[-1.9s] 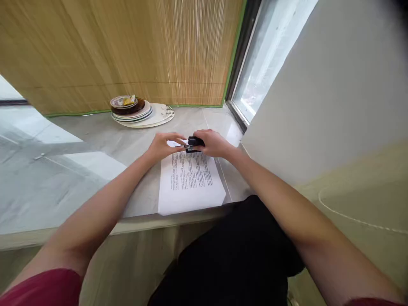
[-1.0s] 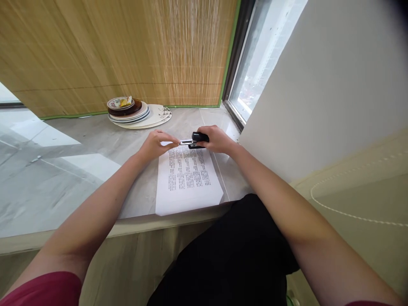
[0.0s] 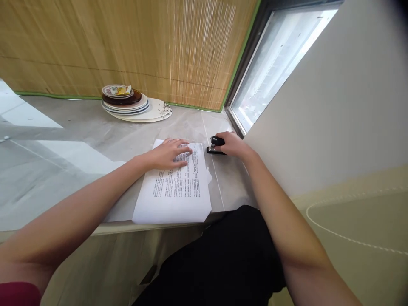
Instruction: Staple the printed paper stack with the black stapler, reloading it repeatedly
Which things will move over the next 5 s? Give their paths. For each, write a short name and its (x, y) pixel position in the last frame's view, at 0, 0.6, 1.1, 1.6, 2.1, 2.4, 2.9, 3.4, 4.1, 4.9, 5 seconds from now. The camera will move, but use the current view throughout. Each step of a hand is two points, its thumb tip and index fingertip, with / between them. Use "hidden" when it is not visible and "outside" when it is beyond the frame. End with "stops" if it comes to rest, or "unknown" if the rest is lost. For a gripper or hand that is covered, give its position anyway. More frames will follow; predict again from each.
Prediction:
black stapler: (217, 144) (209, 149) (213, 148) (210, 149) (209, 149) (208, 149) (208, 148) (219, 135) (206, 140) (191, 162) (192, 163)
printed paper stack: (175, 182) (181, 187) (181, 187) (182, 188) (182, 188) (183, 188) (182, 188) (181, 189) (179, 187) (192, 181) (192, 181)
left hand: (187, 163)/(192, 155) (190, 172)/(200, 161) (192, 173)/(201, 162) (191, 174)/(201, 162) (191, 172)/(202, 159) (191, 171)/(203, 159) (191, 171)/(202, 159) (191, 170)/(199, 154) (189, 168)/(195, 152) (162, 134)/(168, 134) (158, 129)/(162, 129)
right hand: (215, 149)/(217, 146) (203, 151)/(201, 148) (207, 150)/(202, 147) (204, 151)/(200, 148) (203, 152)/(198, 151) (203, 152)/(201, 153) (207, 154)/(203, 149) (226, 145)/(224, 139) (206, 147)/(208, 143) (185, 167)/(194, 162) (198, 145)/(202, 151)

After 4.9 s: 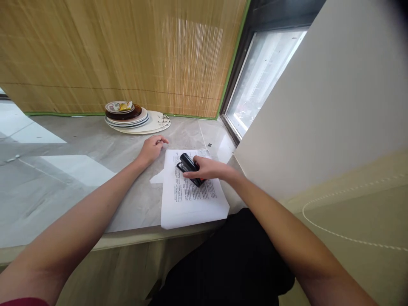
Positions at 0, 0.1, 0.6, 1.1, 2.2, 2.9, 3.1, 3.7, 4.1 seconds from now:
black stapler: (191, 169) (192, 170) (192, 170) (192, 170) (173, 176) (181, 168) (181, 166) (180, 165) (173, 157)
printed paper stack: (193, 188) (193, 188) (193, 188) (149, 201) (176, 207) (177, 215) stops
left hand: (163, 144)/(168, 144) (158, 140)/(163, 139) (146, 130)/(140, 134) (120, 122)/(114, 134) (154, 170)/(165, 161) (165, 177)/(169, 168) (166, 179)/(167, 167) (165, 179)/(162, 161) (147, 155)/(147, 151)
right hand: (185, 174)/(194, 169) (197, 152)/(201, 158) (191, 150)/(198, 143) (151, 155)/(157, 144) (170, 176)/(176, 169) (187, 167)/(180, 161) (194, 170)/(185, 163) (186, 166)/(182, 155) (177, 166)/(176, 158)

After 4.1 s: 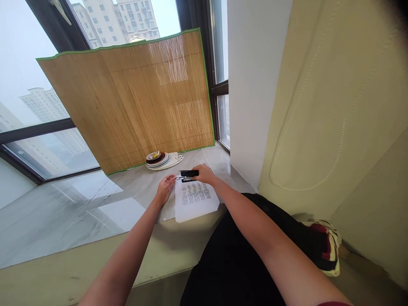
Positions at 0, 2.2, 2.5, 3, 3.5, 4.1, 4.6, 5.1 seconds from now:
black stapler: (189, 176) (191, 184) (191, 184) (191, 184) (187, 184) (186, 182) (193, 178) (186, 183)
left hand: (174, 176)/(173, 175) (170, 174)/(173, 173) (175, 177)/(180, 175) (172, 175)/(170, 174) (182, 182)/(182, 181) (183, 184)/(183, 183) (184, 184)/(184, 184) (184, 184)/(180, 182)
right hand: (192, 179)/(191, 175) (213, 169)/(211, 169) (213, 167)/(209, 164) (186, 184)/(189, 175) (192, 190)/(189, 183) (192, 187)/(189, 181) (198, 182)/(195, 178) (190, 186)/(187, 181)

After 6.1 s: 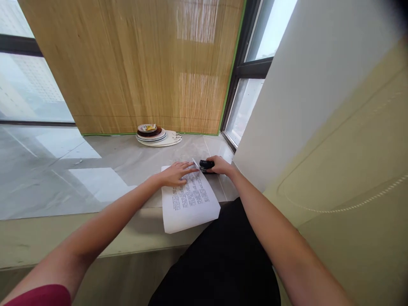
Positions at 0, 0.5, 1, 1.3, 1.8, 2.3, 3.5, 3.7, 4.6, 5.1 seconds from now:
black stapler: (208, 166) (211, 167) (206, 166) (204, 166) (203, 168) (214, 154) (166, 169) (166, 169) (192, 170) (194, 166)
printed paper stack: (189, 196) (184, 201) (185, 204) (184, 203) (184, 202) (183, 199) (162, 186) (162, 186) (189, 184) (190, 183)
left hand: (184, 181)/(198, 171) (187, 184)/(202, 175) (192, 187)/(202, 177) (192, 186)/(202, 177) (193, 187)/(202, 176) (190, 175)/(196, 171) (157, 145)/(161, 146) (155, 144)/(159, 146) (179, 176)/(185, 166) (180, 177)/(186, 166)
right hand: (207, 171)/(204, 167) (208, 168)/(202, 160) (205, 167)/(197, 161) (204, 167)/(195, 162) (205, 169)/(195, 166) (216, 161)/(214, 155) (162, 167)/(168, 156) (157, 168)/(161, 156) (188, 174)/(193, 170) (197, 171)/(191, 169)

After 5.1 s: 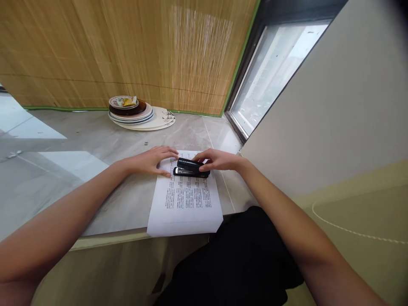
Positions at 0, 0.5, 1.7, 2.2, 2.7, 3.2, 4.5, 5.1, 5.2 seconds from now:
black stapler: (192, 168) (190, 169) (196, 153) (187, 154) (189, 166) (184, 170) (189, 166) (192, 165) (190, 168)
small strip of staples: hidden hidden hidden hidden (165, 144) hidden (214, 144) stops
left hand: (172, 176)/(180, 160) (165, 181)/(180, 159) (159, 133)/(172, 138) (167, 145)/(176, 146) (165, 142)/(171, 139) (178, 154)/(179, 145) (173, 149)/(170, 144) (175, 168)/(178, 151) (176, 171)/(180, 156)
right hand: (195, 173)/(188, 167) (207, 174)/(193, 165) (194, 159)/(190, 153) (194, 158)/(183, 159) (192, 174)/(192, 168) (176, 155)/(165, 162) (187, 176)/(187, 167) (192, 170)/(192, 165) (192, 172)/(191, 167)

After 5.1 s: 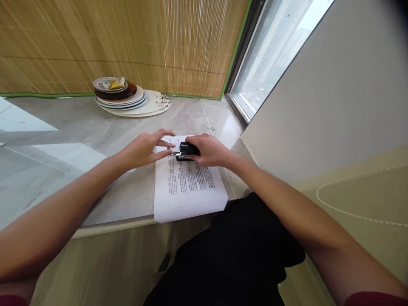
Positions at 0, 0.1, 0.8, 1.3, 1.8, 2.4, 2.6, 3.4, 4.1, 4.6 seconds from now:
black stapler: (189, 151) (187, 154) (187, 154) (188, 153) (190, 150) (194, 146) (197, 145) (195, 154) (182, 154) (182, 154)
printed paper stack: (189, 179) (189, 179) (189, 179) (189, 179) (189, 179) (189, 179) (189, 179) (189, 179) (189, 179) (144, 185)
small strip of staples: (213, 128) (213, 128) (213, 128) (213, 128) (213, 128) (213, 128) (213, 128) (213, 128) (190, 124) (135, 131)
left hand: (171, 155)/(174, 138) (172, 159)/(176, 143) (173, 162)/(181, 154) (171, 159)/(176, 151) (173, 156)/(175, 154) (173, 152)/(175, 150) (171, 151)/(173, 152) (165, 138)/(162, 130) (156, 124)/(157, 127) (137, 108)/(138, 114)
right hand: (190, 158)/(190, 153) (190, 159)/(188, 154) (192, 156)/(189, 155) (192, 155)/(190, 153) (192, 153)/(192, 151) (195, 151)/(197, 147) (197, 150)/(199, 147) (189, 160)/(194, 156) (182, 137)/(186, 128) (145, 141)/(140, 131)

